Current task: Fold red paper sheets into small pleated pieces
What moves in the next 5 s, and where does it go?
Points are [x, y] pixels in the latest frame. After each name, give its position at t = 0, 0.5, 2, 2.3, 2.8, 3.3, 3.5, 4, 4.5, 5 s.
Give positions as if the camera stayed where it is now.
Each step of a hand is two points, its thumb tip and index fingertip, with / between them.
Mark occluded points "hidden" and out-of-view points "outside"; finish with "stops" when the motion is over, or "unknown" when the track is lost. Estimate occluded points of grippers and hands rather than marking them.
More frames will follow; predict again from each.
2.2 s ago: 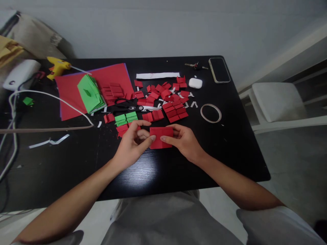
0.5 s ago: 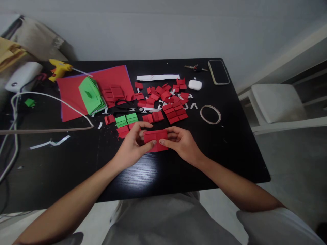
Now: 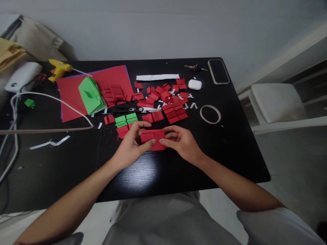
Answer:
left hand: [157, 140]/[150, 127] [156, 138]/[146, 126] [150, 136]/[154, 138] [152, 140]/[156, 141] [157, 140]/[154, 137] [158, 140]/[157, 139] [157, 141]/[156, 140] [157, 141]/[156, 141] stops
right hand: [158, 142]/[162, 132] [165, 140]/[160, 130] [169, 134]/[164, 134] [162, 140]/[163, 131] [160, 140]/[159, 134] [160, 141]/[159, 136] [160, 140]/[159, 137] [158, 141]/[158, 139] stops

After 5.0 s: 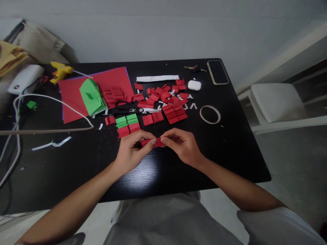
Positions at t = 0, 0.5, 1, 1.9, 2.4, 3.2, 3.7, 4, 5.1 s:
wide folded red paper: [155, 142] [157, 141] [159, 142] [161, 142] [161, 141] [162, 140] [162, 141] [160, 142] [158, 138]

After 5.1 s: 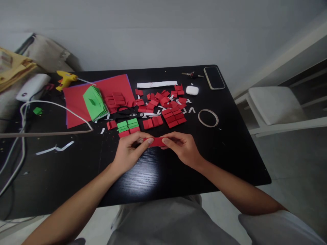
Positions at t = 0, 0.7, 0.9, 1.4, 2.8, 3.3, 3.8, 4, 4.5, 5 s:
wide folded red paper: [158, 142] [156, 145] [156, 140] [157, 140] [161, 147] stops
thin roll of white tape: [208, 118] [208, 118] [208, 118] [208, 118] [208, 118] [208, 118] [208, 118] [208, 118] [206, 120] [184, 114]
left hand: [152, 140]/[153, 140] [154, 142]/[156, 135] [154, 139]/[152, 128] [154, 139]/[151, 131] [158, 154]/[162, 146] [159, 157]/[163, 144] [161, 157]/[161, 145] [161, 153]/[161, 141] [119, 115]/[125, 114] [122, 117]/[123, 115]
right hand: [161, 140]/[159, 139] [158, 148]/[156, 142] [157, 150]/[157, 136] [158, 147]/[163, 129] [166, 155]/[157, 151] [167, 156]/[158, 154] [167, 161]/[155, 155] [179, 141]/[172, 133] [202, 125]/[200, 108] [184, 117]/[184, 99]

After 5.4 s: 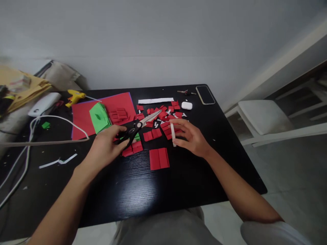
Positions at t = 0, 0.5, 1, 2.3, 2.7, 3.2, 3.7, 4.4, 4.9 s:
thin roll of white tape: [173, 135] [172, 137] [172, 141] [170, 141] [170, 142] [170, 142] [170, 143] [190, 145] hidden
black-handled scissors: [137, 127] [141, 137] [145, 145] [144, 143] [144, 144] [144, 143] [144, 143] [121, 126] [122, 128]
left hand: [130, 138]/[127, 133] [140, 148]/[130, 142] [135, 153]/[133, 149] [133, 150]/[132, 148] [132, 150]/[132, 148] [132, 150]/[131, 149] [132, 150]/[130, 151] [116, 137]/[112, 139] [117, 137]/[113, 138]
right hand: [173, 141]/[171, 123] [172, 145]/[168, 125] [171, 152]/[164, 130] [170, 146]/[165, 131] [170, 146]/[164, 130] [170, 146]/[163, 130] [170, 146]/[164, 131] [189, 152]/[180, 141] [178, 141]/[170, 130]

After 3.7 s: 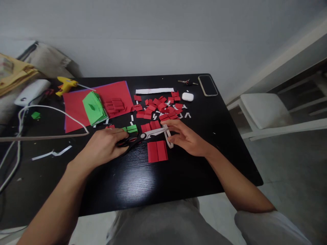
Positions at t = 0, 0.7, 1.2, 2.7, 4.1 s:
thin roll of white tape: [168, 136] [190, 138] hidden [187, 141] [187, 141]
black-handled scissors: [141, 136] [116, 118] [117, 120] [114, 121] [114, 121]
small pleated red paper strip: [151, 126] [151, 126] [151, 126] [150, 127] [150, 141]
small piece of white tape: hidden hidden [169, 123] [136, 129] hidden
left hand: [128, 143]/[127, 143] [112, 129]/[108, 132] [113, 129]/[109, 131] [134, 131]/[133, 137] [142, 135]/[135, 129]
right hand: [168, 139]/[162, 124] [188, 146]/[179, 134] [177, 135]/[168, 122] [152, 135]/[146, 127] [145, 137]/[146, 137]

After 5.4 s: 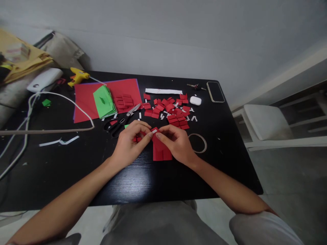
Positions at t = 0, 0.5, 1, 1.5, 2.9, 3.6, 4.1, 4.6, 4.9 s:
thin roll of white tape: [197, 143] [197, 143] [197, 143] [197, 143] [197, 143] [197, 138] [191, 127] [184, 130] [183, 135]
black-handled scissors: [126, 116] [126, 116] [126, 116] [126, 116] [126, 115] [124, 115] [126, 114] [130, 113] [146, 135]
left hand: [152, 133]/[151, 137] [152, 133]/[151, 137] [152, 133]/[150, 137] [152, 135]/[150, 139] [116, 123]/[115, 122] [120, 125]/[113, 124] unknown
right hand: [155, 134]/[156, 133] [155, 135]/[156, 135] [154, 137]/[156, 136] [156, 136]/[155, 137] [168, 127]/[168, 117] [194, 145]/[190, 126] [180, 138]/[179, 115] [172, 146]/[172, 118] [173, 149]/[169, 121]

